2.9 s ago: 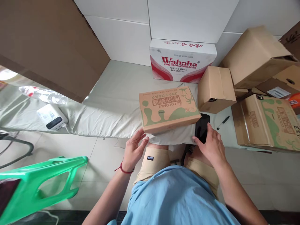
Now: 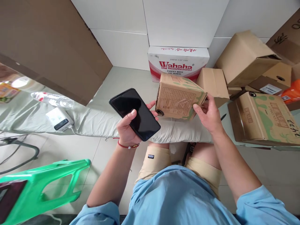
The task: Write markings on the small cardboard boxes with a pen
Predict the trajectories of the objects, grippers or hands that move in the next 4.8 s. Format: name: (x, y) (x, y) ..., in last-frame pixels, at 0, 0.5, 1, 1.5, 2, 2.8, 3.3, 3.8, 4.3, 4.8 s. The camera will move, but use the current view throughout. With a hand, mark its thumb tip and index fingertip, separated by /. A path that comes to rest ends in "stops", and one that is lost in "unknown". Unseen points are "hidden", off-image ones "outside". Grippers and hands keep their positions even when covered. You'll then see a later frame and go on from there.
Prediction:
small cardboard box with green coconut print: (180, 98) (178, 91) (187, 90) (187, 90) (187, 90) (185, 88) stops
black smartphone: (135, 114) (146, 107) (148, 124) (154, 124) (155, 125) (152, 122) stops
black and white pen: (224, 116) (224, 116) (224, 116) (222, 118) (243, 124) (191, 124) (186, 122) (186, 122) (189, 121) (191, 121)
left hand: (137, 109)/(152, 106) (151, 102)/(161, 99) (144, 109)/(157, 116) (156, 114)/(152, 119) (160, 118)/(153, 106) (181, 112)/(178, 93) (181, 110)/(179, 93) stops
right hand: (193, 104)/(200, 93) (184, 115)/(184, 113) unknown

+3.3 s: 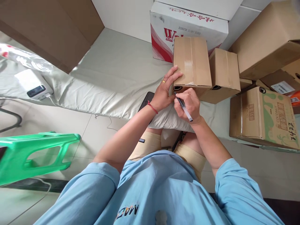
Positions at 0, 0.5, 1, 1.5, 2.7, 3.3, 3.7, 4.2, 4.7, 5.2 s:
black and white pen: (185, 109) (185, 109) (188, 109) (190, 109) (193, 106) (191, 106) (190, 106) (197, 107) (188, 107) (192, 109)
right hand: (176, 100)/(174, 97) (177, 100)/(176, 97) (180, 100)/(178, 98) (182, 99)/(181, 97) (184, 97)/(184, 93) (181, 97)/(181, 94) (181, 96)/(180, 93) (186, 97)/(186, 94) (178, 98)/(178, 94) (182, 99)/(181, 95)

